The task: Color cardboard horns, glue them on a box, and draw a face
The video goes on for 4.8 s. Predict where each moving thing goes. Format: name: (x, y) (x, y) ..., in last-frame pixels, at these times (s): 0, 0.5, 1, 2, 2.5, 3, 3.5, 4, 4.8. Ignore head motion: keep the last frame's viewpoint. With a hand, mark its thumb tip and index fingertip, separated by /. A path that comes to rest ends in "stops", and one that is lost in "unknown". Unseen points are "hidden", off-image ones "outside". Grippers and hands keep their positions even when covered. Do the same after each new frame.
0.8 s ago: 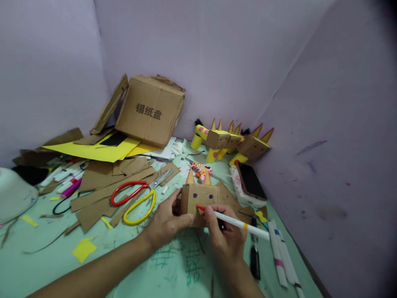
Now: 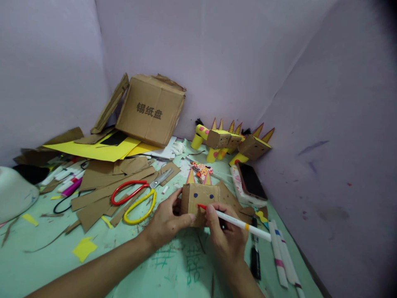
white marker with red tip and orange band: (235, 222) (235, 222) (233, 223) (235, 221) (235, 220) (235, 221) (235, 221) (235, 221) (257, 227)
right hand: (210, 208)/(205, 213) (209, 209)/(205, 215) (208, 208)/(203, 216) (209, 208)/(205, 213) (211, 207)/(206, 213) (209, 207)/(205, 211) (210, 207)/(205, 212) (210, 207)/(207, 212) (229, 210)/(227, 218)

